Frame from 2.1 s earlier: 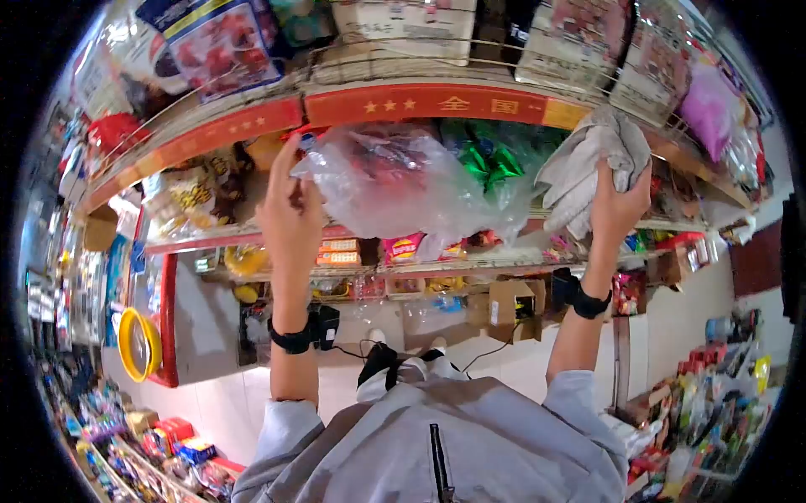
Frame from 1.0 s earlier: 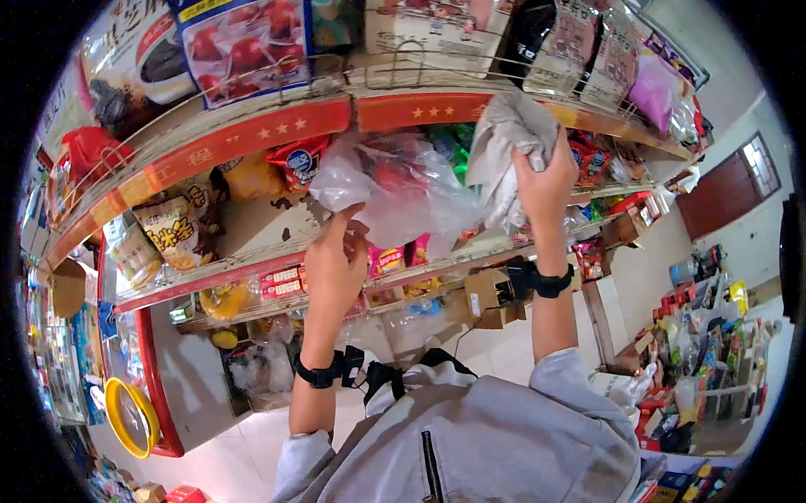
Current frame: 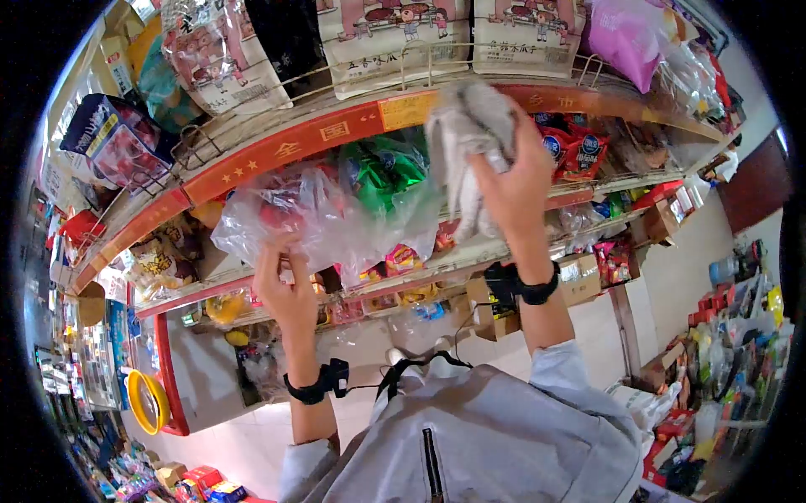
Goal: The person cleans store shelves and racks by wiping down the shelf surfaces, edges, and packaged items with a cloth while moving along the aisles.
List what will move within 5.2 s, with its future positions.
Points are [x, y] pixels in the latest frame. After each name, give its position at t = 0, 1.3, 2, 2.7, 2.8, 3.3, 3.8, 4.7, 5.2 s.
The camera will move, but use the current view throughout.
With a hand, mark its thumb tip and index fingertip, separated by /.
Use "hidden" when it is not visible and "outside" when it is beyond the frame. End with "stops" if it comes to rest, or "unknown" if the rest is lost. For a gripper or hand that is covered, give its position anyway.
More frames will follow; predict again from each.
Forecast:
grey cleaning cloth: [469, 145] [659, 147] [613, 146] [426, 236] [446, 259] [454, 356] [419, 398] [327, 462] [339, 453]
left hand: [296, 250]/[298, 239] [499, 239]/[503, 234] [485, 271]/[488, 264] [370, 329]/[368, 322] [363, 334]/[359, 330] [394, 375]/[391, 369] [421, 404]/[410, 390] [333, 475]/[308, 457] [337, 462]/[317, 446]
right hand: [474, 148]/[505, 103] [667, 138]/[679, 131] [619, 140]/[632, 121] [429, 234]/[434, 183] [447, 258]/[459, 214] [452, 352]/[458, 323] [426, 383]/[419, 373] [332, 463]/[332, 444] [339, 447]/[345, 431]

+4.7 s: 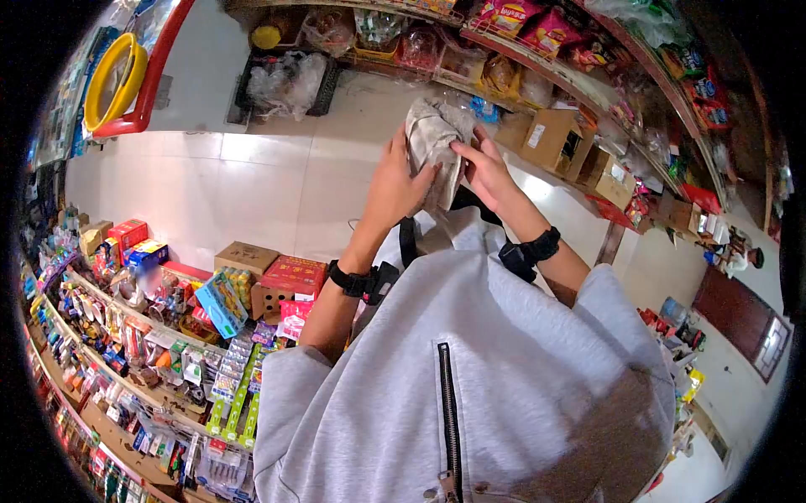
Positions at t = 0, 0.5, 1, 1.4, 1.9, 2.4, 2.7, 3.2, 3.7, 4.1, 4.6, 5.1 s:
grey cleaning cloth: [437, 142] [470, 135] [515, 96] [476, 55] [487, 53] [473, 50] [490, 53] [509, 65] [510, 64] [526, 71] [531, 80] [510, 69]
left hand: [435, 166]/[402, 126] [463, 144]/[448, 107] [516, 116]/[509, 94] [454, 88]/[457, 87] [445, 99]/[446, 107] [437, 87]/[442, 88] [441, 87]/[446, 87] [434, 86]/[438, 88] [455, 90]/[458, 93] [463, 97]/[466, 100] [462, 100]/[466, 104] [459, 103]/[463, 104]
right hand: [454, 142]/[455, 121] [485, 122]/[484, 114] [511, 88]/[510, 89] [471, 52]/[479, 51] [485, 47]/[493, 49] [477, 48]/[486, 48] [490, 49]/[499, 46] [512, 60]/[519, 62] [517, 58]/[525, 61] [529, 66]/[540, 68] [538, 76]/[545, 80] [520, 66]/[527, 71]

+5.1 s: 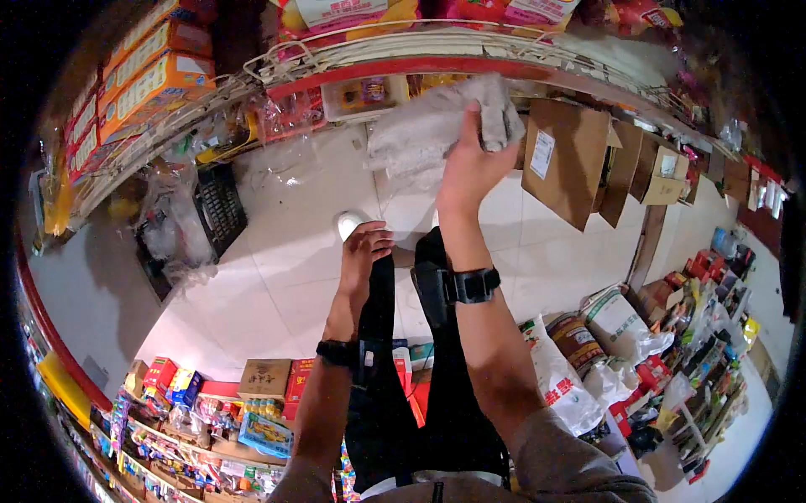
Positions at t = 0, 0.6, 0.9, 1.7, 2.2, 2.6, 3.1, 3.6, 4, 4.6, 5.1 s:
grey cleaning cloth: [447, 123] [378, 119] [386, 176] [570, 115] [631, 131] [597, 119] [623, 130] [640, 135] [670, 145] [686, 157] [683, 157]
left hand: [373, 233]/[383, 225] [358, 231]/[371, 224] [355, 233]/[364, 224] [439, 213]/[449, 208] [516, 147]/[507, 134] [536, 108]/[515, 86] [540, 113]/[526, 92] [560, 143]/[552, 128] [593, 162]/[583, 151] [616, 189]/[606, 179] [609, 193]/[603, 184]
right hand: [471, 103]/[494, 101] [379, 112]/[401, 99] [388, 154]/[408, 132] [569, 104]/[591, 97] [642, 120]/[652, 119] [593, 114]/[610, 105] [653, 125]/[657, 118] [664, 125]/[666, 123] [691, 136]/[691, 134] [690, 155]/[695, 146] [691, 150]/[697, 148]

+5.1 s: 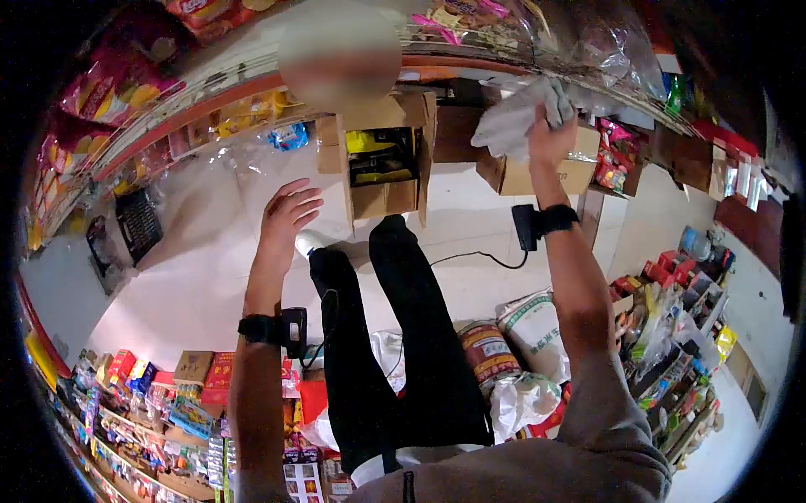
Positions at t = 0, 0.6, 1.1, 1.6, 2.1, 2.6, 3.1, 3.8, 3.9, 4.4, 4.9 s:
grey cleaning cloth: [523, 116] [394, 285] [241, 434] [182, 438] [106, 388] hidden hidden hidden hidden hidden hidden
left hand: [294, 192]/[308, 182] [358, 302]/[349, 265] [228, 440]/[220, 413] [188, 444]/[199, 445] [156, 424]/[154, 413] [70, 387]/[66, 374] unknown
right hand: [535, 100]/[556, 98] [394, 292]/[408, 254] [259, 440]/[227, 426] [196, 449]/[166, 425] [102, 388]/[81, 361] unknown

